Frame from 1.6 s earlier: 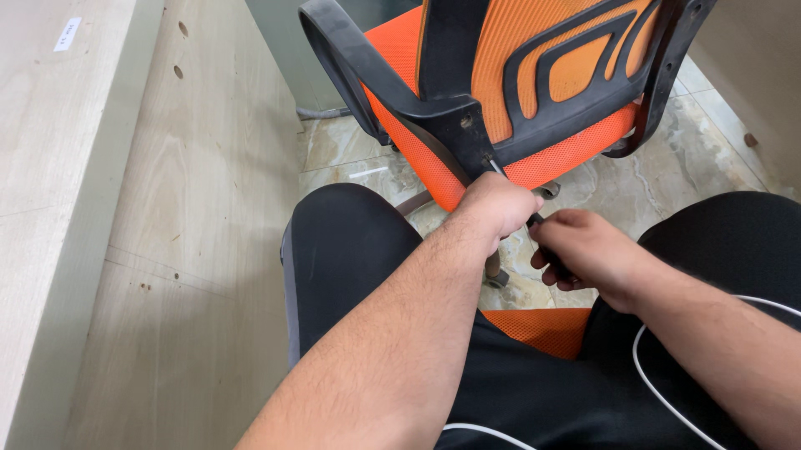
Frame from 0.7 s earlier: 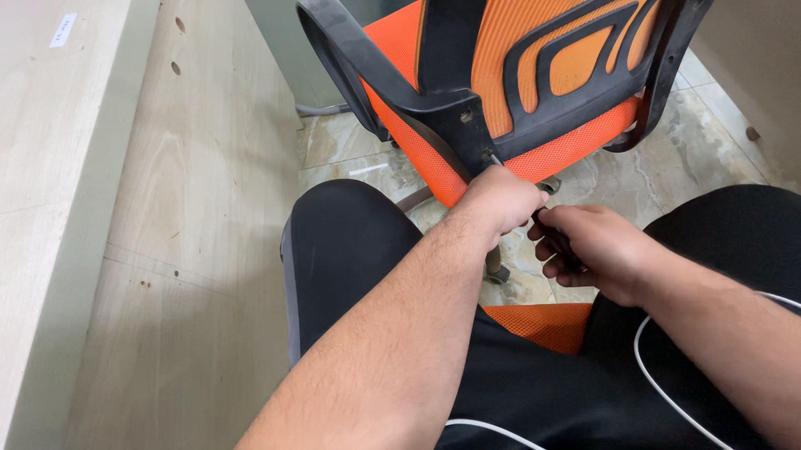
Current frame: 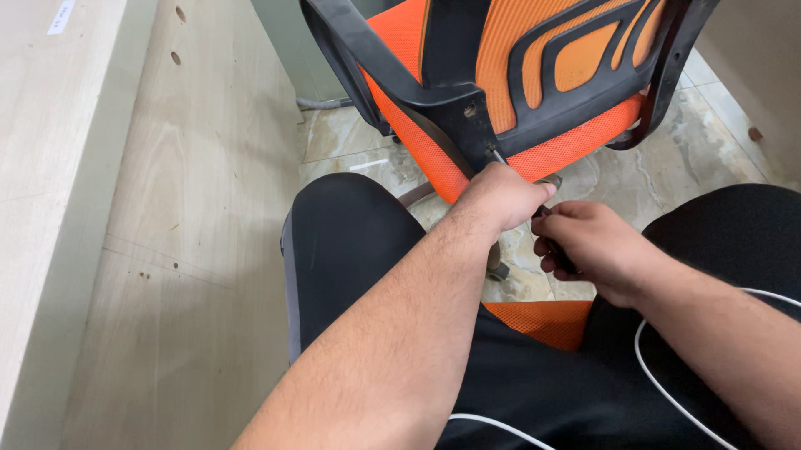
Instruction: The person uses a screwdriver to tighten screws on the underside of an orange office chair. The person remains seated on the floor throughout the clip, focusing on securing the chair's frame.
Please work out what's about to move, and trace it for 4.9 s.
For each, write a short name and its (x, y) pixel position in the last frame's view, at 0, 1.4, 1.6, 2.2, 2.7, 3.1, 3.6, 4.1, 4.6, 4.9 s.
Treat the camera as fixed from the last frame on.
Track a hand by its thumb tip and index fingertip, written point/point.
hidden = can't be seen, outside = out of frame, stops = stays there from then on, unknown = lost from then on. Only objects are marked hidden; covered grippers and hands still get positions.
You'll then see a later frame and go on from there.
red and black screwdriver: (538, 211) (576, 199) (593, 189) (623, 199) (623, 200) (624, 202) (626, 201) (629, 204) (631, 198) (623, 201)
orange and black office chair: (522, 91) (522, 97) (512, 103) (482, 105) stops
left hand: (549, 194)/(527, 202) (504, 129)/(488, 155) (492, 167)/(434, 162) (593, 145)/(568, 162) (613, 140)/(564, 166) (601, 135)/(560, 162) (609, 134)/(575, 161) (617, 140)/(566, 162) (609, 153)/(564, 166) (617, 149)/(552, 160)
right hand: (537, 222)/(535, 236) (580, 203)/(569, 211) (600, 195)/(588, 201) (632, 210)/(622, 216) (634, 211)/(619, 217) (635, 212)/(616, 217) (637, 213)/(615, 216) (643, 215)/(622, 219) (636, 195)/(609, 200) (625, 208)/(603, 208)

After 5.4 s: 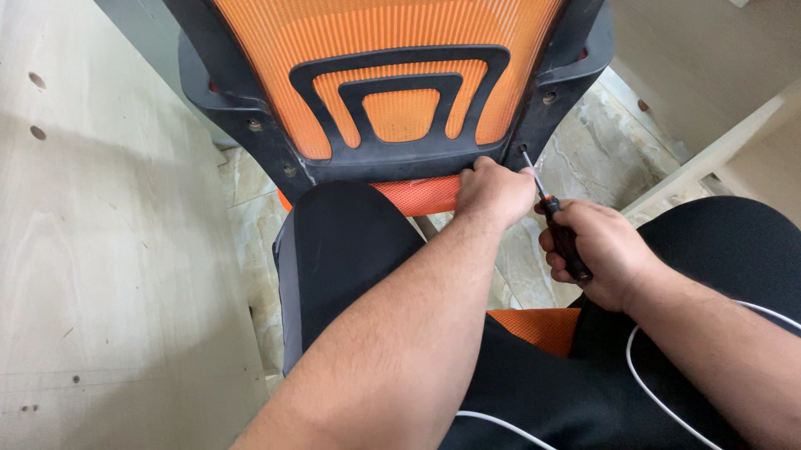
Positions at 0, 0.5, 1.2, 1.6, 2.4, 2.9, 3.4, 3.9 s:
red and black screwdriver: (553, 211) (537, 215) (550, 212) stops
left hand: (530, 172)/(481, 168) (542, 176)/(542, 191) (552, 182)/(546, 195) (555, 187)/(542, 201) (548, 191)/(545, 195) (563, 194)/(549, 205) stops
right hand: (560, 215)/(547, 216) (553, 226)/(522, 239) (542, 233)/(542, 238) (533, 231)/(536, 236) (550, 235)/(546, 240) (545, 233)/(544, 233) (542, 243)/(545, 245) (545, 238)/(543, 243)

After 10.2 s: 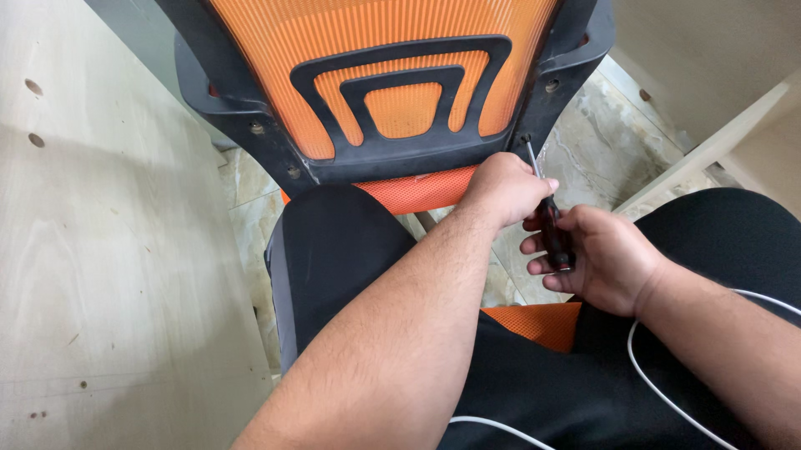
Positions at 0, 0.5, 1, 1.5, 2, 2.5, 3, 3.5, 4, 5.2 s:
left hand: (555, 185)/(539, 197) (555, 186)/(534, 197) (554, 187)/(536, 198) (554, 187)/(538, 199) (555, 187)/(535, 195) (554, 187)/(532, 196) (556, 189)/(534, 199) (556, 185)/(532, 196) (556, 188)/(530, 194) (557, 201)/(534, 200)
right hand: (562, 223)/(534, 229) (559, 221)/(533, 226) (559, 224)/(530, 232) (551, 227)/(525, 236) (551, 225)/(527, 234) (554, 223)/(529, 233) (562, 221)/(532, 232) (543, 219)/(535, 228) (538, 225)/(533, 230) (547, 222)/(537, 230)

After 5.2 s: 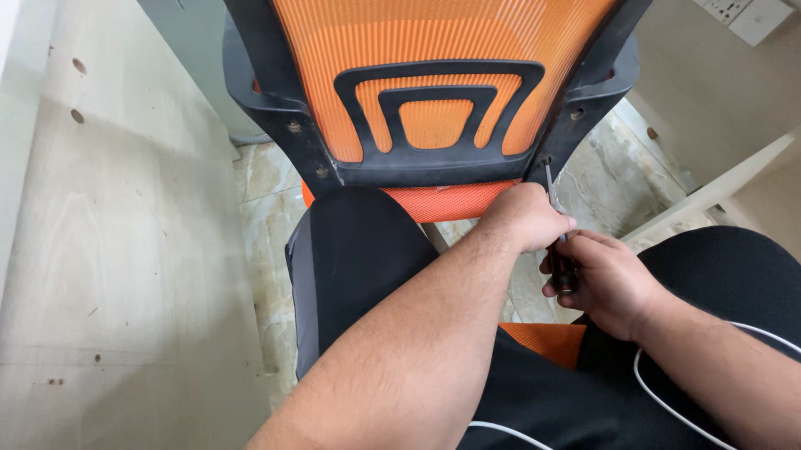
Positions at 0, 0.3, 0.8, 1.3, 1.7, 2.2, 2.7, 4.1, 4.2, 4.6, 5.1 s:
left hand: (572, 224)/(549, 222) (573, 225)/(552, 225) (572, 224)/(551, 224) (581, 228)/(555, 228) (560, 220)/(556, 222) (565, 221)/(558, 225) (563, 230)/(558, 237) (570, 223)/(557, 230) (571, 221)/(561, 230) (569, 219)/(561, 228) (555, 220)/(559, 226)
right hand: (562, 244)/(550, 251) (563, 242)/(552, 250) (563, 243)/(552, 251) (543, 248)/(544, 261) (541, 239)/(540, 257) (547, 237)/(537, 249) (553, 245)/(543, 253) (546, 235)/(544, 247) (548, 233)/(547, 248) (555, 233)/(548, 244) (547, 233)/(546, 244)

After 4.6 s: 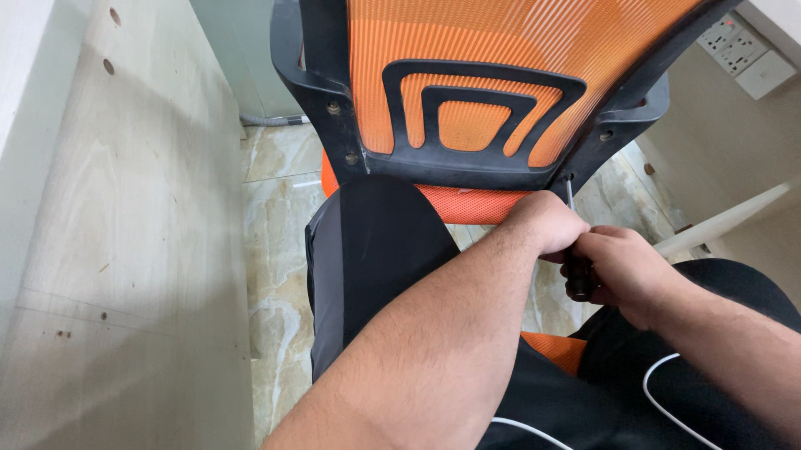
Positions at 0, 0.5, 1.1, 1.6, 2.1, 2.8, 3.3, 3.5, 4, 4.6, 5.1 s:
left hand: (584, 229)/(574, 237) (571, 229)/(573, 235) (588, 229)/(577, 239) (595, 217)/(571, 236) (592, 216)/(575, 236) (585, 220)/(575, 238) (588, 218)/(571, 231) (581, 225)/(563, 236) (585, 222)/(566, 245) stops
right hand: (571, 241)/(561, 251) (564, 240)/(560, 251) (574, 246)/(567, 251) (590, 238)/(573, 247) (581, 250)/(580, 240) (585, 244)/(559, 252) (580, 245)/(555, 256) (573, 252)/(570, 251) (564, 254)/(558, 263) (573, 250)/(565, 255) (573, 251)/(569, 254)

